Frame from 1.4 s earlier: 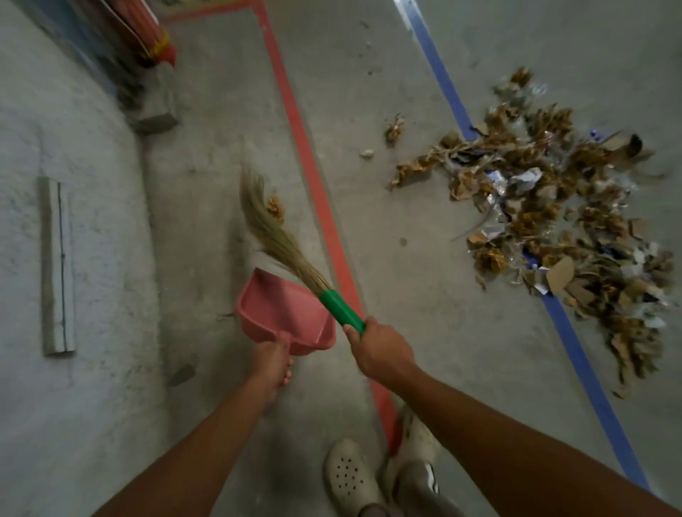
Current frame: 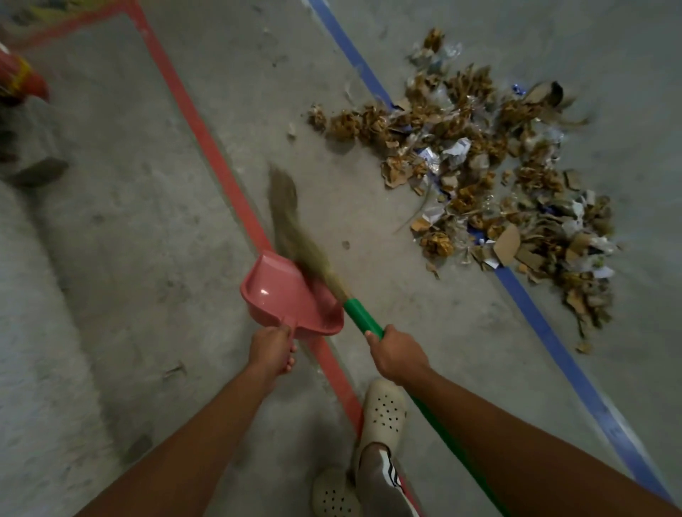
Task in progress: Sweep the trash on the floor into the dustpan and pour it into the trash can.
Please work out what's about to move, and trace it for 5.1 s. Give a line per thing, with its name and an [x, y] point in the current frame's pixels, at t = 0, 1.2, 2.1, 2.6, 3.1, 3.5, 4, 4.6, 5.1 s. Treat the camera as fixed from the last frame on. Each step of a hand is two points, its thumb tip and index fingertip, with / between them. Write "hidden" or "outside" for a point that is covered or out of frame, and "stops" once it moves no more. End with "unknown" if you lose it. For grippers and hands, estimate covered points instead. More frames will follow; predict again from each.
grass broom with green handle: [357, 311] [365, 222] [359, 181] [331, 117] [264, 65] [232, 80] [305, 76] [255, 30] [300, 50]
pink plastic dustpan: [291, 298] [287, 211] [225, 164] [220, 121] [200, 82] [194, 68] [221, 48] [227, 13] [249, 13]
pile of paper, cardboard and plastic scraps: [496, 181] [489, 155] [488, 165] stops
left hand: [293, 318]/[294, 337] [281, 233]/[282, 249] [219, 180]/[216, 193] [213, 139]/[209, 153] [191, 102]/[188, 115] [190, 85]/[185, 96] [212, 64]/[205, 70] [219, 30]/[213, 37] [235, 26]/[225, 31]
right hand: [369, 329]/[384, 342] [372, 249]/[381, 267] [355, 189]/[346, 220] [325, 135]/[317, 163] [259, 82]/[267, 113] [233, 89]/[248, 112] [293, 83]/[294, 111] [254, 39]/[268, 63] [290, 52]/[295, 80]

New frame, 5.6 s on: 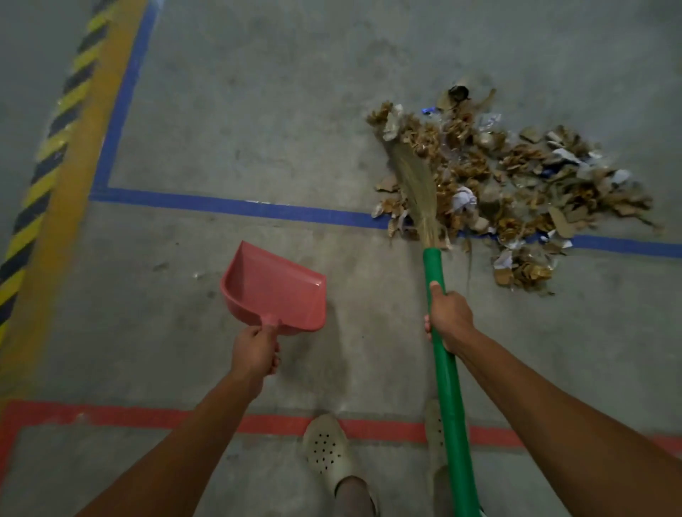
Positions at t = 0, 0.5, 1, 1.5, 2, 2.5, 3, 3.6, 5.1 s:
grass broom with green handle: [433, 263] [451, 260] [422, 284] [495, 283] [563, 252] [594, 251] [607, 233] [618, 258] [495, 325]
pink plastic dustpan: [275, 290] [327, 259] [367, 272] [395, 266] [445, 245] [455, 242] [454, 232] [490, 229] [452, 234]
pile of paper, cardboard and plastic scraps: [490, 181] [508, 175] [535, 180] [553, 175] [607, 163] [628, 152] [631, 142] [631, 142] [551, 161]
left hand: [275, 317]/[278, 336] [324, 290]/[323, 308] [361, 296]/[364, 312] [387, 286]/[388, 303] [434, 267]/[431, 284] [444, 262]/[442, 281] [443, 254]/[442, 274] [479, 247]/[473, 268] [432, 244]/[419, 257]
right hand: [436, 281]/[431, 308] [453, 285]/[448, 312] [431, 300]/[439, 311] [501, 298]/[508, 311] [569, 267]/[556, 291] [597, 270]/[576, 295] [616, 260]/[599, 280] [588, 306]/[598, 305] [467, 333]/[464, 335]

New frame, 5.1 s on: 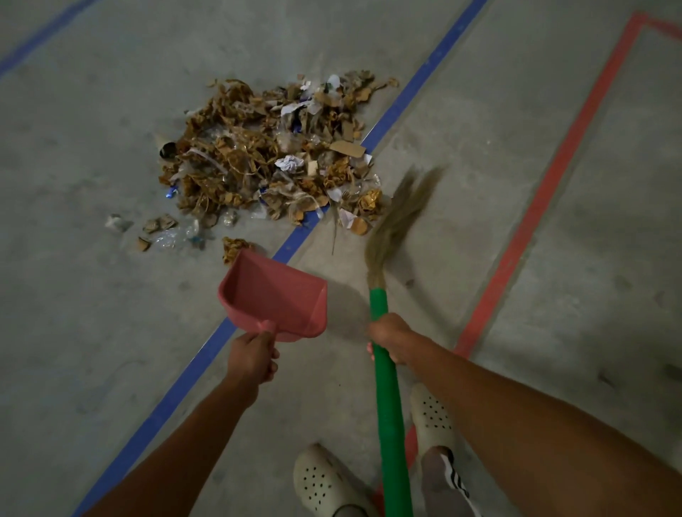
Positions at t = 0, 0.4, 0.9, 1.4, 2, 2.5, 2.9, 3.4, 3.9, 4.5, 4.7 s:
grass broom with green handle: [378, 301] [320, 269] [318, 251] [415, 188] [355, 204] [335, 178] [356, 96] [451, 81] [436, 124] [386, 143] [367, 142]
pink plastic dustpan: [274, 297] [257, 302] [254, 284] [277, 233] [292, 205] [266, 171] [267, 106] [348, 82] [376, 119] [349, 142] [330, 149]
pile of paper, cardboard and plastic scraps: [272, 155] [256, 152] [256, 145] [266, 142] [259, 147] [244, 134] [246, 128] [246, 128] [262, 140] [255, 133] [245, 128]
left hand: [272, 323]/[276, 343] [256, 327]/[264, 345] [255, 311]/[265, 332] [282, 262]/[292, 282] [293, 228]/[296, 243] [269, 194]/[273, 210] [266, 130]/[277, 151] [349, 103]/[358, 115] [379, 136]/[385, 146] [354, 158]/[361, 172] [335, 165]/[344, 181]
right hand: [370, 332]/[373, 332] [319, 299]/[330, 297] [326, 293]/[341, 282] [406, 230]/[416, 231] [360, 235]/[366, 229] [347, 212]/[358, 203] [365, 138]/[379, 131] [449, 109]/[461, 109] [447, 142]/[451, 136] [407, 159]/[406, 152] [389, 161]/[389, 154]

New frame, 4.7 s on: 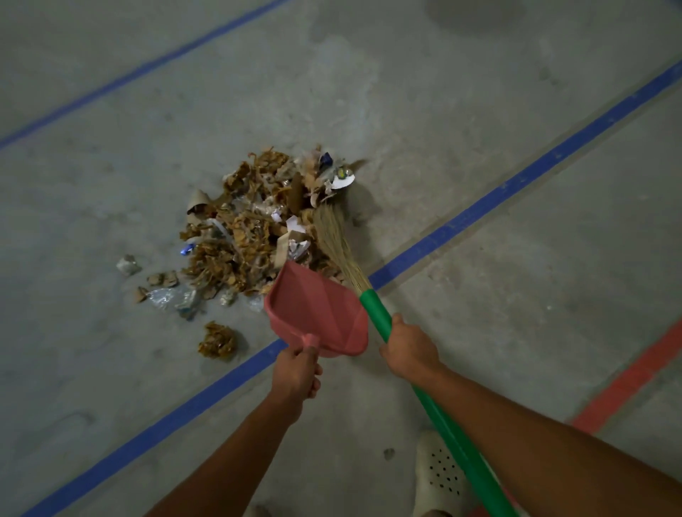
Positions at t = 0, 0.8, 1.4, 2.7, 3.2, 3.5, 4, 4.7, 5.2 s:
grass broom with green handle: [373, 303] [294, 335] [321, 329] [295, 441] [237, 380] [228, 399] outside [316, 379] [246, 354]
pink plastic dustpan: [317, 311] [192, 352] [195, 342] [183, 459] [128, 458] [111, 469] outside [161, 499] [126, 437]
pile of paper, cardboard and plastic scraps: [261, 226] [216, 235] [203, 224] [216, 276] [174, 279] [148, 283] [160, 293] [195, 262] [180, 236]
left hand: [314, 335]/[318, 358] [188, 382]/[201, 408] [190, 370]/[204, 395] [176, 489]/[185, 513] [124, 492]/[134, 515] [104, 505]/outside outside outside [125, 468]/[139, 489]
right hand: [388, 339]/[394, 324] [313, 388]/[322, 364] [348, 382]/[355, 361] [289, 488]/[300, 481] [228, 435]/[248, 417] [227, 466]/[253, 439] outside [328, 423]/[350, 415] [259, 414]/[283, 403]

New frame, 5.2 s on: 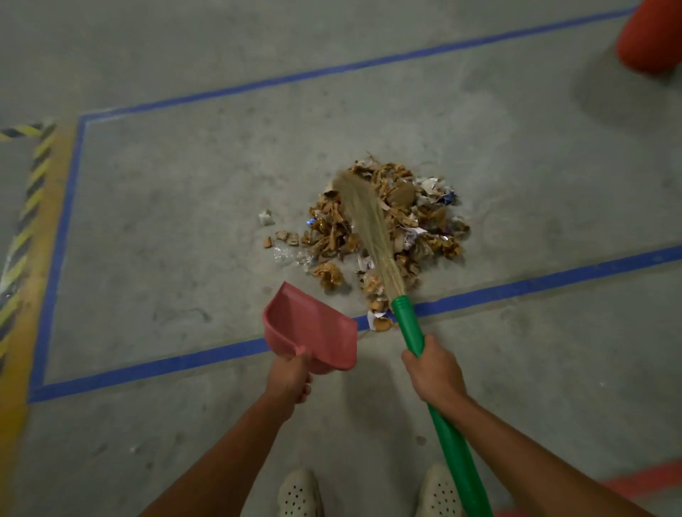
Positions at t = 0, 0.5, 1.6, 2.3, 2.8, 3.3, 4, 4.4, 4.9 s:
grass broom with green handle: [404, 310] [260, 321] [345, 306] [386, 318] [357, 384] [402, 328] [373, 259] [365, 262] [377, 286]
pink plastic dustpan: [310, 330] [211, 335] [239, 315] [278, 327] [265, 356] [281, 353] [270, 268] [272, 235] [280, 253]
pile of paper, cardboard and plastic scraps: [384, 221] [341, 227] [356, 228] [373, 242] [372, 245] [385, 229] [374, 209] [374, 209] [363, 206]
left hand: [306, 348]/[310, 365] [208, 350]/[211, 365] [229, 331]/[224, 351] [269, 347]/[269, 367] [257, 372]/[258, 388] [273, 369]/[274, 384] [256, 285]/[252, 305] [251, 263]/[244, 262] [254, 268]/[250, 270]
right hand: [405, 349]/[418, 350] [268, 348]/[280, 340] [337, 329]/[348, 330] [382, 350]/[384, 351] [367, 403]/[375, 401] [405, 351]/[413, 354] [359, 296]/[368, 297] [349, 284]/[359, 298] [363, 296]/[358, 315]

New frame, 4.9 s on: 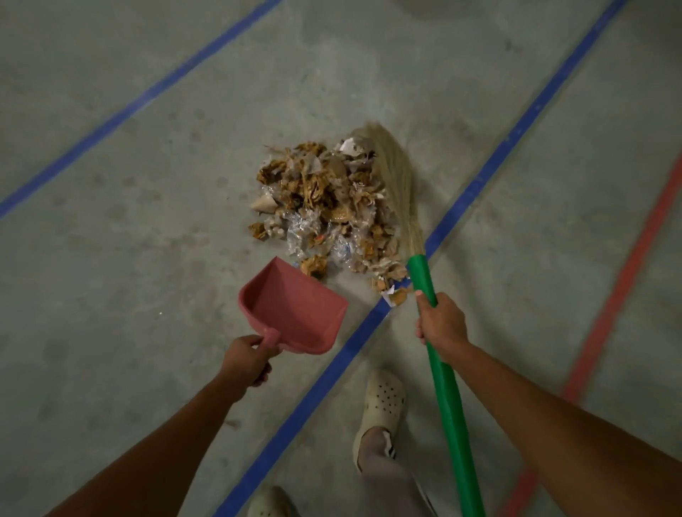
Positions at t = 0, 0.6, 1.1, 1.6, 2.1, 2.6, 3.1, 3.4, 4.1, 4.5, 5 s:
grass broom with green handle: [419, 270] [389, 364] [389, 341] [390, 365] [399, 347] [369, 318] [373, 352] [381, 367] outside hidden hidden
pink plastic dustpan: [292, 307] [272, 329] [319, 291] [320, 296] [303, 292] [301, 289] [307, 291] [291, 286] [94, 276] hidden hidden
pile of paper, cardboard and plastic scraps: [328, 205] [324, 215] [326, 213] [327, 221] [316, 221] [319, 214] [317, 220] [311, 219] [211, 174] [187, 61] outside
left hand: [280, 342]/[275, 348] [256, 345]/[250, 360] [305, 301]/[298, 311] [311, 306]/[308, 314] [295, 304]/[293, 314] [293, 300]/[289, 311] [296, 308]/[295, 316] [280, 314]/[282, 319] [59, 375]/[95, 392] unknown
right hand: [416, 288]/[420, 308] [384, 381]/[385, 396] [391, 358]/[398, 369] [393, 394]/[402, 397] [400, 379]/[409, 382] [376, 332]/[384, 336] [380, 377]/[390, 387] [389, 401]/[401, 411] outside unknown

